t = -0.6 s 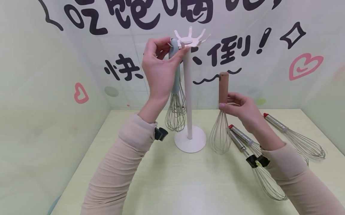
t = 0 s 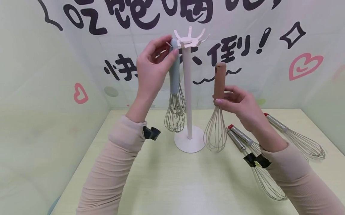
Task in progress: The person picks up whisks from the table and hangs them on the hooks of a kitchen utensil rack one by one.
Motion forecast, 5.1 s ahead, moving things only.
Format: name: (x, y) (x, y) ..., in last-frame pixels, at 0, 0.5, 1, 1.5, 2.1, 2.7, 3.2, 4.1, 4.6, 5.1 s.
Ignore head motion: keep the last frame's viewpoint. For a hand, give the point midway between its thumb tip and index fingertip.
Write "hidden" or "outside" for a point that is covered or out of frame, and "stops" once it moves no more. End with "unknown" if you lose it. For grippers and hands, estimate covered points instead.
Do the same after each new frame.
wooden-handled whisk: (218, 106) (215, 105) (215, 101) (215, 93) (212, 90) (208, 87) (208, 87) (206, 88) (202, 89) (200, 90)
blue-handled whisk: (175, 88) (174, 89) (180, 90) (183, 92) stops
left hand: (169, 45) (169, 45) (176, 47) (178, 47) (172, 45) stops
right hand: (211, 96) (207, 95) (207, 90) (206, 85) (202, 79) (199, 78) (199, 78) (196, 78) (196, 76) (193, 79)

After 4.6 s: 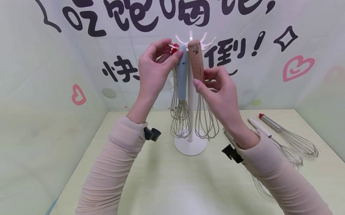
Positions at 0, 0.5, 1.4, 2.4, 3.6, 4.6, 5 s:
wooden-handled whisk: (201, 90) (198, 91) (194, 92) (174, 89) stops
blue-handled whisk: (182, 94) (182, 94) (181, 94) (170, 90) stops
left hand: (171, 47) (172, 47) (170, 46) (160, 44) (171, 44) (170, 45) (170, 47)
right hand: (194, 78) (191, 80) (186, 89) (192, 95) (220, 108) (229, 140) (231, 146)

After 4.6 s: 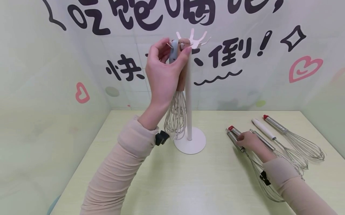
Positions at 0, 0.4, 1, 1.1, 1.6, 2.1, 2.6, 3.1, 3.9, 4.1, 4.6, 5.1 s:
steel whisk with hanging loop: (249, 157) (248, 157) (244, 154) (243, 152) (237, 135) (233, 116) (223, 102) (215, 95) (206, 95) (206, 94) (202, 95) (199, 95)
left hand: (175, 44) (175, 46) (170, 45) (169, 45) (166, 45) stops
right hand: (233, 141) (234, 147) (229, 142) (228, 140) (224, 122) (224, 104) (216, 93) (206, 86) (197, 85) (196, 84) (193, 86) (190, 88)

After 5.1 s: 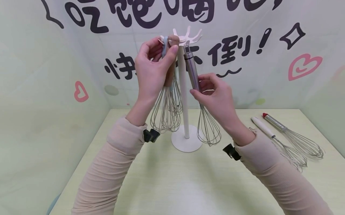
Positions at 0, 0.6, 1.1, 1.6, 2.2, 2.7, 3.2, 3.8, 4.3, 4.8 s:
steel whisk with hanging loop: (198, 93) (190, 93) (188, 94) (187, 93) (184, 93) stops
left hand: (165, 44) (164, 44) (164, 42) (164, 40) (165, 41) (165, 41) (165, 41) (164, 40) (160, 40) (157, 39)
right hand: (189, 86) (185, 88) (183, 90) (183, 91) (193, 94) (202, 96) (213, 98) (227, 107) (234, 115) (236, 123)

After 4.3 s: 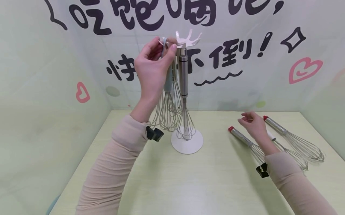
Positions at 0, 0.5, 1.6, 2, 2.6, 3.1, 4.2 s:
red-capped steel whisk: (251, 145) (251, 145) (251, 145) (251, 146) (250, 145) (250, 144) (239, 123)
right hand: (235, 117) (236, 125) (237, 135) (238, 136) (239, 139) (239, 139) (229, 113)

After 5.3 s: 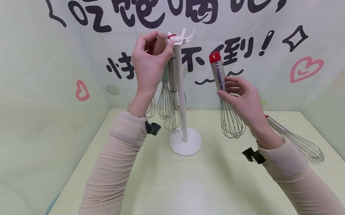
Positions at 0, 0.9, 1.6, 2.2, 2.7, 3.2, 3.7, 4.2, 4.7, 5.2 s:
red-capped steel whisk: (225, 96) (209, 85) (205, 84) (203, 85) (203, 86) (202, 87) (203, 88) (202, 89) (192, 88) (188, 87)
right hand: (215, 85) (200, 73) (195, 74) (194, 74) (193, 74) (191, 75) (191, 75) (190, 77) (185, 79) (182, 81)

